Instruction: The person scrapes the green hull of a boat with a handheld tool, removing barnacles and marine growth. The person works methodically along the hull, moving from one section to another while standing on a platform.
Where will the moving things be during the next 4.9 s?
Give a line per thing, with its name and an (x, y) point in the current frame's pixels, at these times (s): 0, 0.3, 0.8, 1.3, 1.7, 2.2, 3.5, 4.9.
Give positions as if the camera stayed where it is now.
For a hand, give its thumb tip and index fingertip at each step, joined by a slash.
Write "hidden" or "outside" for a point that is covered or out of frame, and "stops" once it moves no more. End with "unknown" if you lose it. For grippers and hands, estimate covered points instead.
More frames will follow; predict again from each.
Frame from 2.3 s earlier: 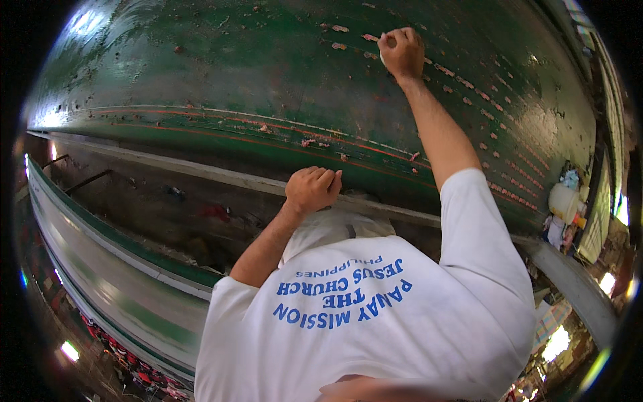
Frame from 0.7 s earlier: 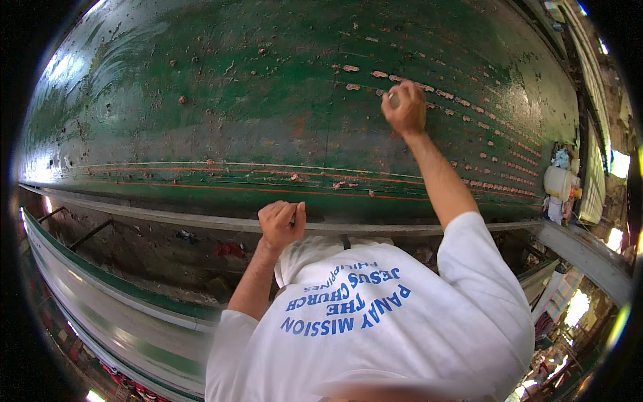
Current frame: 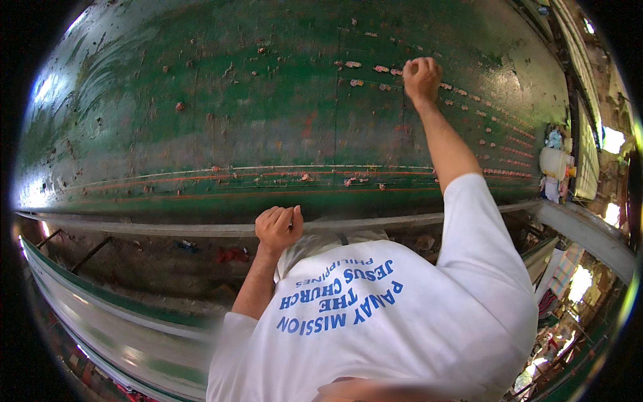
small handheld scraper with pale grip: (413, 69) (405, 106) (409, 110) (405, 95) (412, 67) (427, 74) (432, 76) (442, 117)
left hand: (295, 207)/(291, 218) (293, 205)/(290, 214) (279, 202)/(279, 213) (315, 199)/(312, 212) (353, 194)/(351, 203) (367, 187)/(364, 196) (379, 202)/(375, 212) (384, 201)/(379, 213)
right hand: (407, 63)/(412, 66) (398, 98)/(404, 99) (400, 103)/(407, 102) (401, 89)/(405, 88) (406, 65)/(410, 63) (420, 70)/(424, 69) (425, 72)/(431, 71) (436, 111)/(441, 110)

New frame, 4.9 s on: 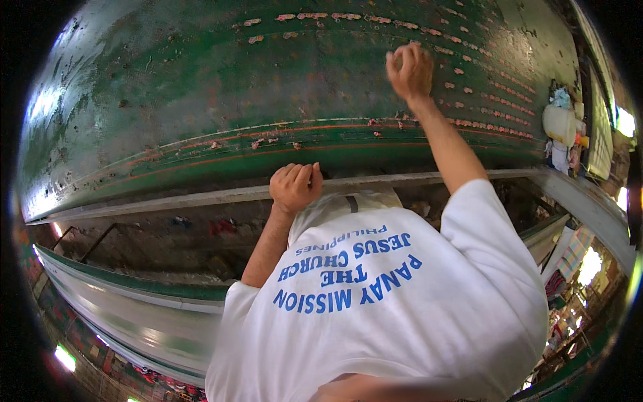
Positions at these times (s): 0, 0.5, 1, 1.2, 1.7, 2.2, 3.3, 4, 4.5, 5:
small handheld scraper with pale grip: (398, 61) (394, 57) (391, 79) (398, 67) (406, 65) (397, 75) (410, 71) (416, 72) (422, 101) (427, 64)
left hand: (314, 163)/(308, 177) (305, 156)/(302, 166) (316, 156)/(314, 165) (331, 148)/(329, 157) (324, 143)/(322, 152) (321, 146)/(319, 157) (325, 140)/(318, 152) (324, 139)/(319, 150) (322, 145)/(318, 162) (321, 143)/(318, 161)
right hand: (387, 55)/(396, 53) (380, 53)/(390, 50) (380, 76)/(390, 72) (386, 65)/(395, 62) (396, 61)/(406, 56) (388, 72)/(401, 66) (401, 70)/(412, 63) (409, 70)/(421, 62) (415, 100)/(424, 91) (420, 60)/(433, 55)

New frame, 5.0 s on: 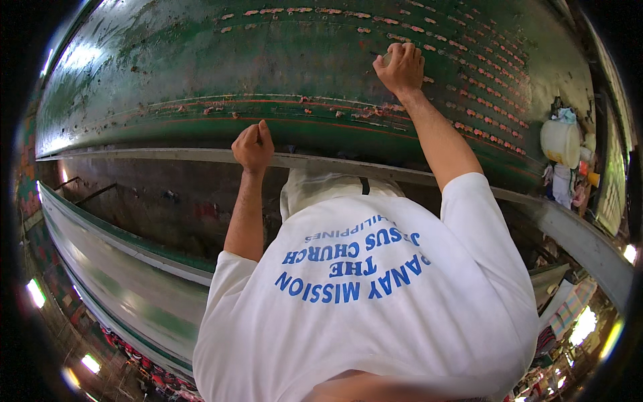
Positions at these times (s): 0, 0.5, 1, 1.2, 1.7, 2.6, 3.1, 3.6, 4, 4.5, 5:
small handheld scraper with pale grip: (387, 59) (377, 65) (380, 22) (374, 45) (364, 38) (382, 16) (375, 17) (387, 54) (385, 43) outside (409, 22)
left hand: (263, 122)/(260, 139) (262, 127)/(259, 145) (261, 126)/(259, 142) (261, 131)/(259, 148) (265, 133)/(263, 151) (288, 158)/(281, 166) (291, 157)/(282, 164) (291, 152)/(284, 160) (281, 149)/(278, 156) (272, 141)/(270, 151) (277, 147)/(275, 150)
right hand: (380, 56)/(392, 49) (368, 63)/(381, 56) (373, 18)/(382, 12) (367, 40)/(377, 32) (358, 35)/(368, 29) (375, 10)/(387, 7) (367, 11)/(380, 8) (378, 47)/(390, 44) (375, 38)/(387, 34) outside (398, 18)/(409, 13)

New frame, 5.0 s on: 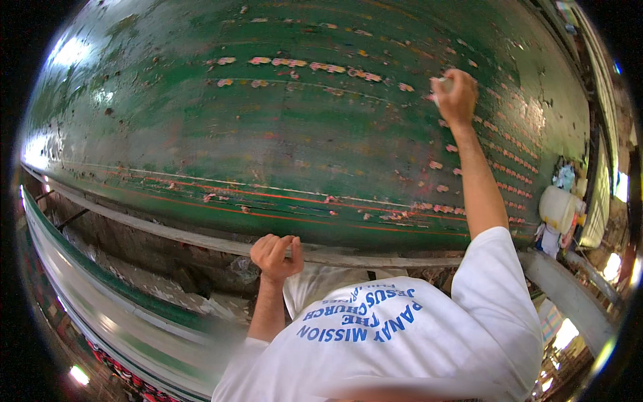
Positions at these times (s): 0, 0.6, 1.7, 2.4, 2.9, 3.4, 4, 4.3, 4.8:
small handheld scraper with pale grip: (445, 85) (230, 95) (242, 81) (220, 80) (235, 53) (238, 41) (251, 17) (254, 23) (254, 30)
left hand: (294, 237)/(292, 241) (276, 250)/(272, 253) (173, 212)/(177, 221) (172, 217)/(176, 223) (176, 219)/(180, 226) stops
right hand: (434, 79)/(447, 73) (225, 102)/(225, 89) (238, 90)/(238, 73) (217, 87)/(218, 71) (230, 61)/(233, 46) (231, 45)/(236, 32) (240, 16)/(248, 8) (244, 14)/(250, 8) (243, 18)/(251, 13)

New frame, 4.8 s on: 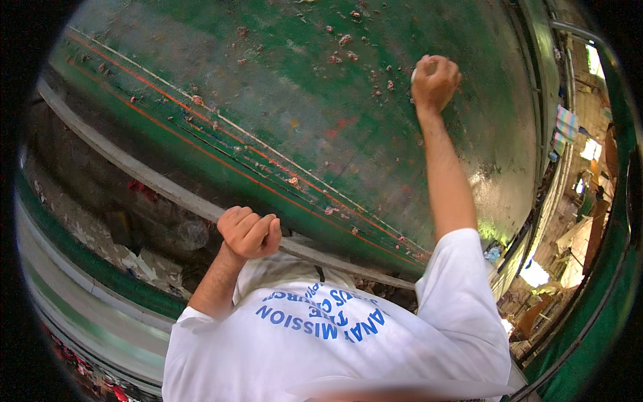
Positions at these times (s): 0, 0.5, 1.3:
small handheld scraper with pale grip: (419, 72) (419, 86) (439, 99)
right hand: (423, 57)/(429, 58) (422, 69)/(430, 71) (447, 83)/(452, 87)

